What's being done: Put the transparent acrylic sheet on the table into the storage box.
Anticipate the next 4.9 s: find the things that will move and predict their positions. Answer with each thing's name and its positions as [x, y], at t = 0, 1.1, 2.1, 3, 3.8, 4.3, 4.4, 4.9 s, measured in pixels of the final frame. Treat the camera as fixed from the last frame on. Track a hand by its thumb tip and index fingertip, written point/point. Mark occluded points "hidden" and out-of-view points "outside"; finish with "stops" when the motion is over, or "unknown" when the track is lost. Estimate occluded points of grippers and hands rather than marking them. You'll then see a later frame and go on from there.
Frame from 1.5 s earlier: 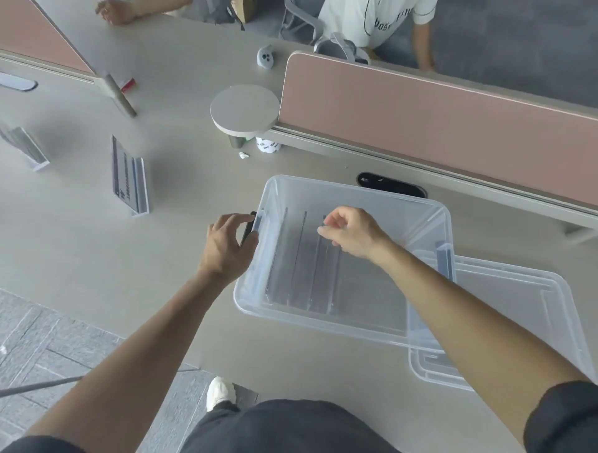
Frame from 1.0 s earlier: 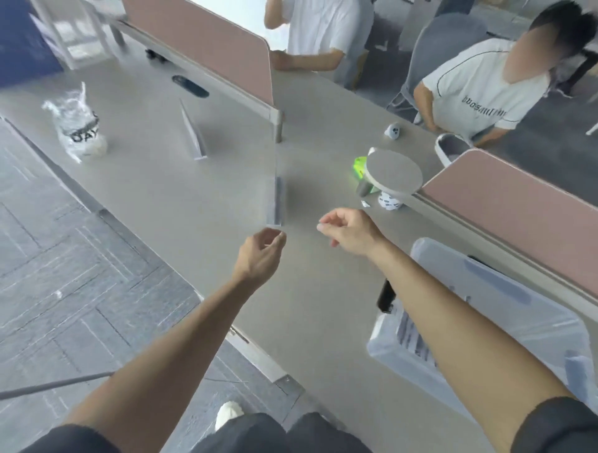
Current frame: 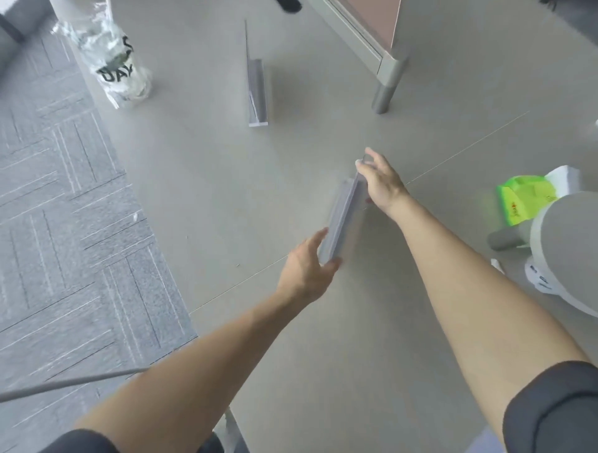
transparent acrylic sign holder: [344, 215] [326, 310] hidden outside outside outside outside outside
left hand: [338, 254]/[325, 224] [272, 367]/[298, 321] unknown
right hand: [356, 162]/[364, 151] [342, 197]/[350, 189] unknown

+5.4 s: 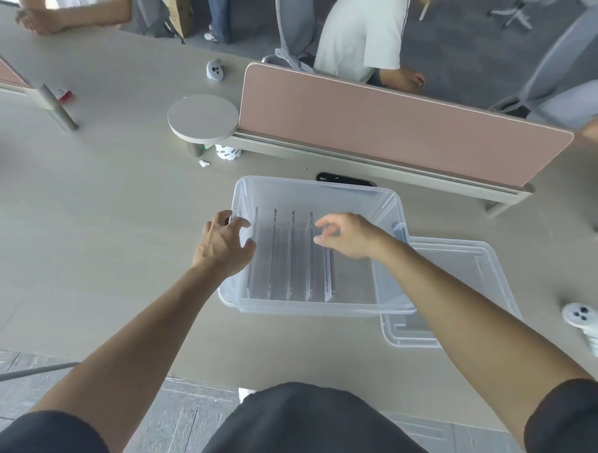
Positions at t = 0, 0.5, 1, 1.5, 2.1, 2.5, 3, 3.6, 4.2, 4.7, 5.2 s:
transparent acrylic sign holder: outside outside outside outside outside outside outside [39, 191] [107, 207] [173, 238] [341, 237]
left hand: [250, 240]/[247, 224] [99, 320]/[112, 306] outside outside outside outside outside outside outside/[16, 213] [83, 271]/[91, 280] [294, 280]/[303, 280]
right hand: [314, 238]/[316, 228] [172, 254]/[165, 263] outside outside outside outside outside [28, 178]/[36, 177] [108, 184]/[102, 173] [134, 215]/[171, 170] [365, 186]/[381, 188]

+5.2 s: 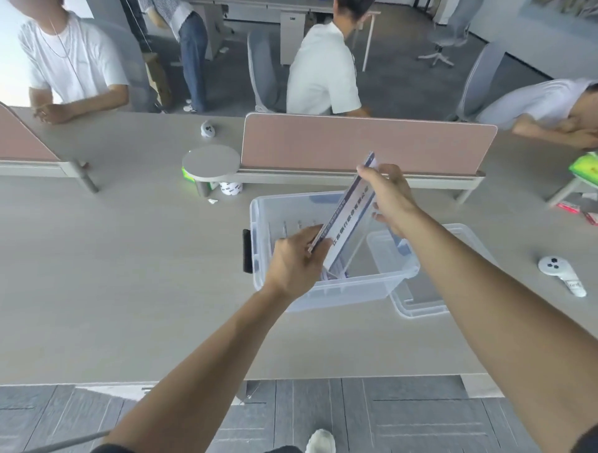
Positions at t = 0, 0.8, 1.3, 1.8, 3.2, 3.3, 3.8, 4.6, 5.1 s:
transparent acrylic sign holder: [348, 215] [361, 183] [363, 228] [348, 251] stops
left hand: [324, 238]/[330, 238] [377, 209]/[355, 193] [352, 223]/[326, 221] [351, 255]/[341, 237] [371, 269]/[359, 246] [370, 271]/[360, 248] [370, 272]/[360, 249] [355, 283]/[360, 247] [355, 282]/[359, 246]
right hand: [359, 165]/[369, 171] [352, 156]/[350, 154] [352, 193]/[346, 195] [339, 219]/[342, 216] [347, 228]/[342, 221] stops

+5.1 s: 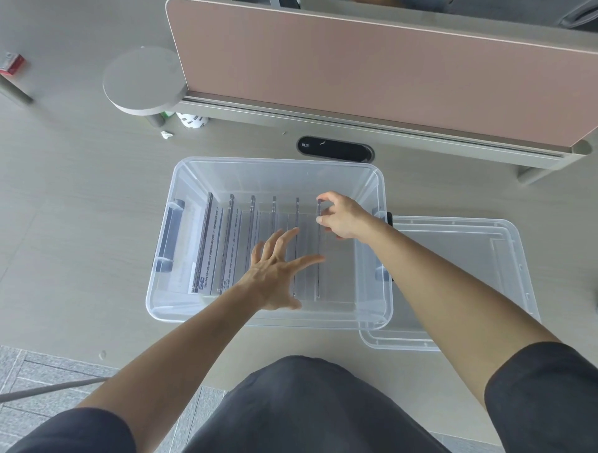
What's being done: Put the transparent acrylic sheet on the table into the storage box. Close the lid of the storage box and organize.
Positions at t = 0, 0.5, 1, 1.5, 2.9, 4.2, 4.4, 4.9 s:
transparent acrylic sign holder: [318, 249] [317, 235] stops
clear plastic storage box lid: [447, 281] [447, 281] [447, 281] [452, 284] [513, 286] [564, 363] [397, 352] [250, 317]
left hand: [303, 302]/[323, 253] [354, 262]/[354, 235] [454, 263]/[460, 235] [436, 262]/[413, 222] [486, 244]/[488, 201] [490, 361]/[455, 314] [326, 383]/[295, 346] [203, 361]/[195, 309]
right hand: [318, 217]/[317, 201] [378, 192]/[377, 181] [528, 257]/[528, 252] [476, 250]/[481, 223] [564, 258]/[597, 238] outside [436, 362]/[460, 323] [292, 364]/[321, 340]

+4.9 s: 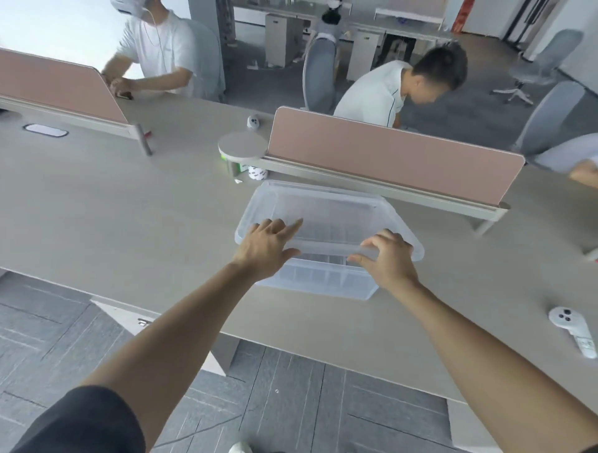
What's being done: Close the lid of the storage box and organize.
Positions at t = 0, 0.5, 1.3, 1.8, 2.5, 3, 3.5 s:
left hand: [297, 249]/[297, 219] [300, 259]/[298, 246] [288, 260]/[291, 246] [298, 233]/[293, 220] [319, 207]/[315, 187] [277, 190]/[258, 179] [270, 186]/[249, 195]
right hand: [346, 257]/[362, 250] [348, 268]/[362, 260] [341, 272]/[353, 263] [339, 236]/[351, 228] [326, 208]/[333, 192] [373, 206]/[387, 201] [379, 205]/[387, 225]

